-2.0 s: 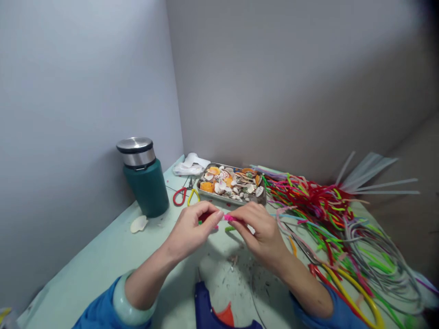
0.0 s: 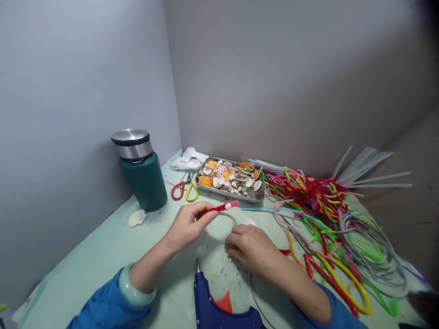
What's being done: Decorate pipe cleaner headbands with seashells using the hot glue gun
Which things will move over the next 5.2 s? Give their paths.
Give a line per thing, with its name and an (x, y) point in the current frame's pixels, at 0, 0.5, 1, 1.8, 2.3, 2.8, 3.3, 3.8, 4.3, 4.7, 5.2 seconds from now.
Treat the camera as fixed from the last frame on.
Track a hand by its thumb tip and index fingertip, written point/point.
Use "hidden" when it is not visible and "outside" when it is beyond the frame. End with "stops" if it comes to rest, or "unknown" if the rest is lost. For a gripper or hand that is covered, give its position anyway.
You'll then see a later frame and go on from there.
multicolored pipe cleaner headband: (221, 209) (223, 212) (221, 213) (218, 205) (212, 202) (216, 202) (219, 202) (219, 204) stops
blue hot glue gun: (209, 307) (209, 307) (209, 307) (209, 307) (239, 277) (273, 244) (265, 233) stops
small white seashell: (228, 207) (234, 208) (230, 206) (225, 203) (219, 196) (225, 199) (228, 200) (229, 201) stops
small beige spiral seashell: hidden (233, 224) (223, 209) (214, 207) (206, 200) (212, 203) (215, 206) (215, 208) stops
left hand: (218, 211)/(219, 216) (219, 214)/(224, 214) (219, 212)/(223, 217) (212, 202)/(213, 206) (204, 196)/(206, 199) (208, 201)/(209, 200) (212, 205)/(213, 204) (213, 207)/(213, 206) (212, 208)/(213, 208) stops
right hand: (231, 248)/(230, 251) (237, 225)/(231, 224) (227, 213)/(225, 213) (228, 287)/(238, 283) unknown

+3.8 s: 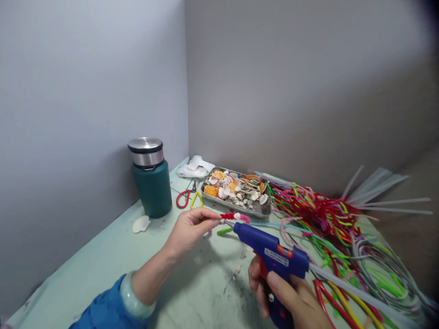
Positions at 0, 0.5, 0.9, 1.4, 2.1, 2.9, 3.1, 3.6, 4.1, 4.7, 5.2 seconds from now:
multicolored pipe cleaner headband: (226, 218) (227, 218) (228, 220) (228, 220) (227, 220) (224, 216) (224, 218) (223, 220) (215, 207) (219, 210) (224, 215)
blue hot glue gun: (274, 253) (276, 253) (275, 252) (277, 252) (277, 251) (248, 298) (241, 310) (256, 297) outside (211, 324) (211, 324)
small white seashell: (237, 216) (238, 217) (239, 219) (239, 219) (238, 219) (235, 215) (235, 216) (238, 218) (227, 198) (232, 203) (240, 218)
small beige spiral seashell: (222, 221) (223, 222) (224, 223) (225, 224) (224, 223) (219, 218) (217, 230) (212, 263) (212, 263) (226, 237) (240, 211)
left hand: (220, 220)/(220, 219) (219, 221)/(220, 221) (220, 222)/(223, 224) (219, 224)/(222, 224) (219, 223)/(221, 224) (215, 218)/(217, 219) (215, 220)/(217, 221) (209, 237)/(223, 238) (213, 224)/(218, 227) (212, 217)/(222, 207) (222, 216)/(229, 214)
right hand: (265, 267)/(251, 278) (267, 267)/(254, 278) (267, 266)/(258, 283) (268, 268)/(264, 292) (268, 266)/(263, 293) unknown

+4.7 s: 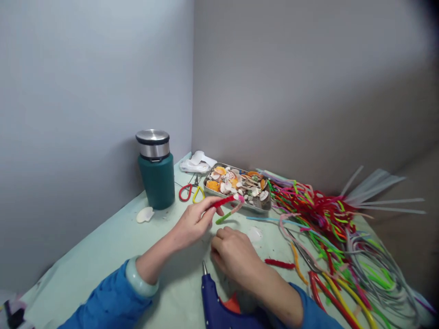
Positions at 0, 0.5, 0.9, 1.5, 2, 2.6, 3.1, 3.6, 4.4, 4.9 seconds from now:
multicolored pipe cleaner headband: (224, 202) (229, 207) (226, 206) (224, 207) (224, 206) (226, 211) (225, 208) (223, 197) (219, 198) (216, 197)
blue hot glue gun: (218, 311) (218, 311) (218, 311) (218, 311) (218, 311) (218, 311) (218, 311) (218, 311) (220, 308) (247, 278)
small white seashell: (236, 196) (244, 210) hidden hidden hidden (235, 213) (232, 209) (235, 196) (226, 194) (224, 193)
small beige spiral seashell: (231, 227) (246, 203) (237, 203) (232, 206) (232, 206) hidden hidden hidden (245, 238) (245, 238)
left hand: (217, 208)/(226, 200) (227, 208)/(233, 206) (226, 207)/(232, 207) (227, 207)/(232, 207) (226, 206)/(229, 209) (226, 205)/(226, 207) (222, 201)/(219, 206) (216, 195)/(218, 202) (212, 197)/(211, 205) (209, 197)/(209, 203)
right hand: (217, 248)/(217, 252) (247, 204)/(246, 209) (238, 199)/(236, 204) (234, 198)/(231, 202) (235, 199)/(231, 203) (249, 207)/(242, 200) (247, 211)/(237, 205) (246, 207)/(243, 217) (242, 325)/(238, 307) (257, 297)/(243, 261)

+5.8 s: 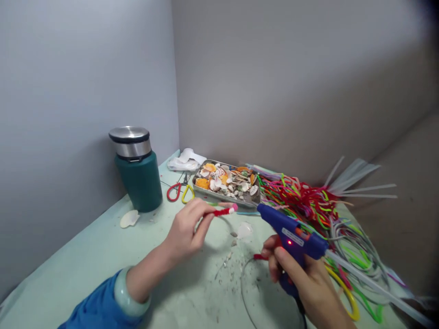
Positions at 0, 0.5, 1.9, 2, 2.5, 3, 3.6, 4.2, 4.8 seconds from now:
multicolored pipe cleaner headband: (220, 212) (209, 211) (206, 222) stops
blue hot glue gun: (292, 237) (298, 238) (255, 261) (255, 261) (253, 260) stops
small beige spiral seashell: (234, 235) hidden (215, 227) stops
left hand: (212, 216)/(216, 217) (227, 229)/(232, 229) (217, 227)/(215, 227) (217, 226)/(215, 229) stops
right hand: (275, 247)/(266, 246) (276, 247)/(266, 244) (243, 279)/(242, 279) (243, 278)/(243, 279) (243, 276)/(243, 280) (241, 275)/(243, 280) (241, 275)/(243, 277) stops

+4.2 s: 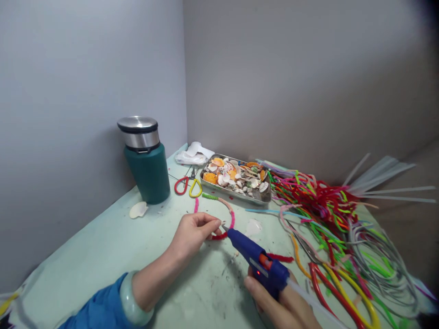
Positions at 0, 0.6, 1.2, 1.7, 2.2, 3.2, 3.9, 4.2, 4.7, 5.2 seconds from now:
multicolored pipe cleaner headband: (215, 218) (215, 218) (215, 218) (215, 218) (215, 218) (215, 218) (217, 221) (219, 216) (224, 217) (223, 219)
blue hot glue gun: (261, 262) (263, 261) (263, 261) (263, 262) (261, 264) (216, 311) stops
small white seashell: hidden hidden hidden hidden hidden hidden (233, 230) (235, 223) (237, 219) (238, 215)
small beige spiral seashell: (222, 223) (223, 224) (223, 223) (223, 224) (222, 223) (236, 227) (238, 230) (237, 231) (235, 228) (234, 228)
left hand: (224, 221)/(222, 227) (223, 221)/(221, 227) (224, 221)/(221, 227) (225, 222)/(222, 227) (223, 221)/(221, 226) (235, 226)/(235, 230) (219, 238)/(220, 234) (221, 231)/(224, 233) (226, 230)/(230, 232) (227, 232)/(232, 236)
right hand: (249, 276)/(251, 275) (248, 274)/(250, 276) (248, 275)/(251, 279) (248, 275)/(251, 279) (249, 280)/(253, 274) (241, 233)/(234, 229) (240, 230)/(237, 231) (241, 233)/(237, 235) (240, 232)/(235, 232) (239, 230)/(235, 234)

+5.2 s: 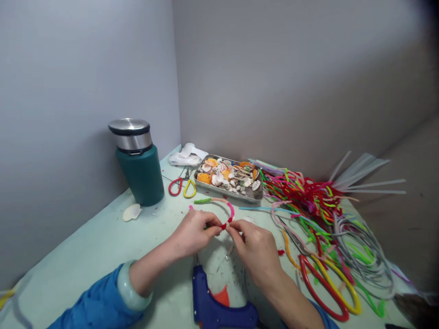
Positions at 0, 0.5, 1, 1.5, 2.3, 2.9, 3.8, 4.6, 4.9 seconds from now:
multicolored pipe cleaner headband: (216, 217) (217, 210) (212, 213) (208, 215) (208, 216) (208, 216) (207, 215) (207, 206) (205, 208)
blue hot glue gun: (209, 303) (209, 303) (209, 303) (209, 303) (209, 303) (209, 303) (270, 241) (256, 240) (252, 244)
small white seashell: (230, 213) (231, 209) (217, 224) (211, 231) (211, 232) (211, 232) hidden (206, 213) (202, 212)
small beige spiral seashell: (227, 225) (224, 216) (207, 227) (201, 232) (201, 233) (201, 233) hidden hidden hidden
left hand: (220, 229)/(225, 233) (219, 219)/(220, 222) (204, 221)/(205, 227) (197, 223)/(199, 228) (203, 218)/(205, 223) (205, 219)/(207, 224) (216, 240)/(210, 232) (211, 219)/(210, 215) (210, 214)/(208, 213)
right hand: (232, 227)/(228, 231) (235, 221)/(236, 230) (251, 223)/(245, 227) (240, 244)/(234, 246) (234, 239)/(235, 242) (239, 290)/(235, 284) (258, 254)/(249, 243) (242, 252)/(234, 250) (240, 254)/(236, 257)

